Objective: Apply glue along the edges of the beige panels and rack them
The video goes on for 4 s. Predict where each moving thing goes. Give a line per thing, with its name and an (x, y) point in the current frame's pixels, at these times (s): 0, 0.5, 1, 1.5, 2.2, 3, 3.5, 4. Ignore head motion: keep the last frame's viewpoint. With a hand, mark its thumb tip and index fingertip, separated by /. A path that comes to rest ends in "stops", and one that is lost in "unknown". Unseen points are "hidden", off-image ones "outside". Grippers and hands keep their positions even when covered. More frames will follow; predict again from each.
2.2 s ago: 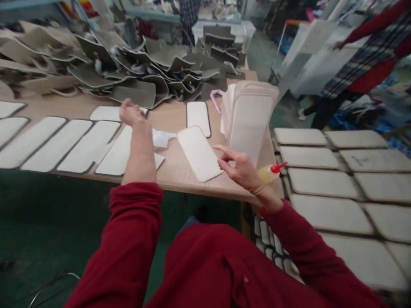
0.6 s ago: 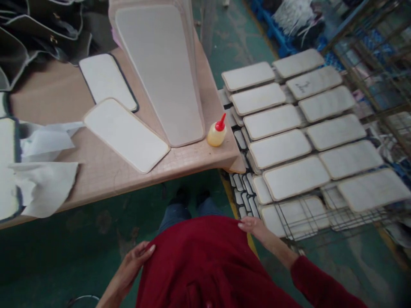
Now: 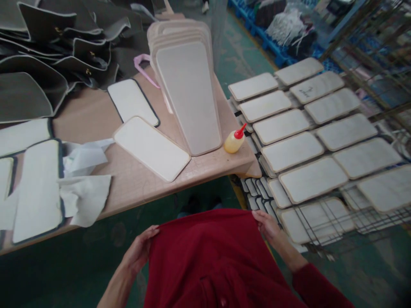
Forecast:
glue bottle with red nozzle: (234, 141) (234, 141) (234, 141) (234, 141) (234, 141) (235, 141) (240, 139) (249, 137)
left hand: (159, 233)/(158, 228) (151, 231)/(160, 227) (94, 167)/(113, 160) (80, 146)/(73, 127) (94, 110)/(109, 109) (239, 147)/(229, 123) (240, 149)/(233, 108) (250, 156)/(231, 110)

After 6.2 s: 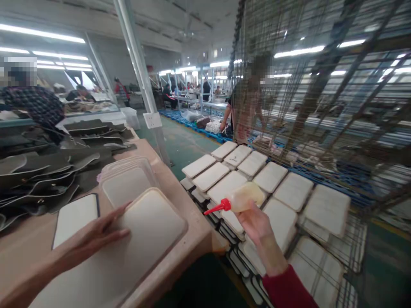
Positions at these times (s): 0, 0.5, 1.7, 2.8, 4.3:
glue bottle with red nozzle: (246, 198) (310, 180) (241, 183) (259, 195) (247, 199)
beige-edged panel: (99, 275) (157, 271) (147, 252) (126, 272) (112, 287)
right hand: (252, 199)/(247, 192) (320, 186)/(308, 169) (241, 193)/(248, 163) (270, 199)/(266, 174) (257, 204)/(256, 185)

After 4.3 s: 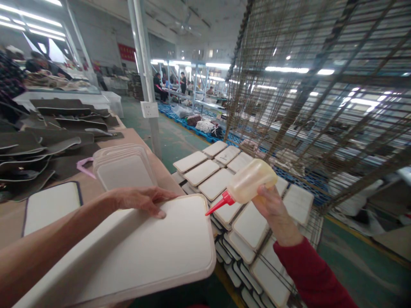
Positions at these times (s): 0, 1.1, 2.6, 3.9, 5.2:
glue bottle with red nozzle: (250, 181) (252, 176) (249, 174) (252, 189) (260, 199)
beige-edged panel: (132, 254) (129, 255) (125, 252) (123, 247) (129, 242)
left hand: (164, 220)/(189, 206) (162, 221)/(188, 206) (158, 216)/(186, 203) (154, 213)/(182, 198) (153, 204)/(174, 186)
right hand: (258, 185)/(256, 173) (261, 181)/(253, 161) (258, 180)/(252, 160) (263, 195)/(254, 173) (267, 205)/(271, 179)

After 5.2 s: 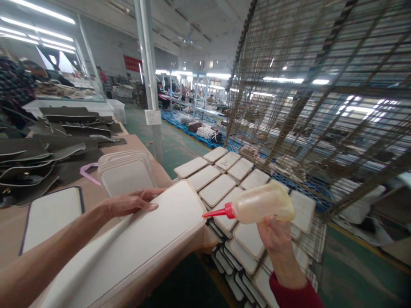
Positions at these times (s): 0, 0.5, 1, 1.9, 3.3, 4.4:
glue bottle with red nozzle: (260, 204) (259, 202) (257, 201) (249, 197) hidden hidden
beige-edged panel: (132, 246) (144, 240) (153, 237) (159, 235) (168, 232) (175, 220)
left hand: (156, 209)/(176, 191) (160, 206)/(174, 189) (163, 203)/(172, 186) (165, 202)/(173, 187) (179, 187)/(182, 177) (186, 177)/(187, 171)
right hand: (266, 210)/(270, 185) (262, 209)/(269, 193) (260, 206)/(267, 192) (251, 201)/(256, 189) unknown

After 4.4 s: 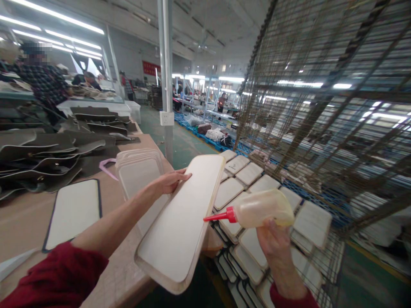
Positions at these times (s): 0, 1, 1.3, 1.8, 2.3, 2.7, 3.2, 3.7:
glue bottle with red nozzle: hidden (262, 217) (262, 219) (261, 221) (259, 175) (260, 179) (231, 235) (234, 237)
beige-edged panel: (183, 218) (186, 205) (188, 201) (187, 197) (197, 210) (197, 210) (200, 210) (204, 214)
left hand: (196, 177)/(196, 171) (194, 170)/(194, 168) (194, 169)/(193, 166) (190, 167)/(188, 164) (203, 173)/(200, 167) (204, 176)/(208, 168) (202, 183)/(211, 169) (206, 186)/(214, 172)

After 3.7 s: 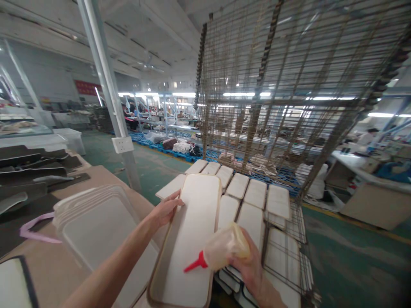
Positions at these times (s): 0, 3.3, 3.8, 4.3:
glue bottle with red nozzle: (225, 247) hidden hidden outside
beige-edged panel: (191, 237) (278, 253) stops
left hand: (186, 206)/(190, 188) (267, 229)/(266, 226) (266, 230)/(267, 229) (268, 231)/(267, 224)

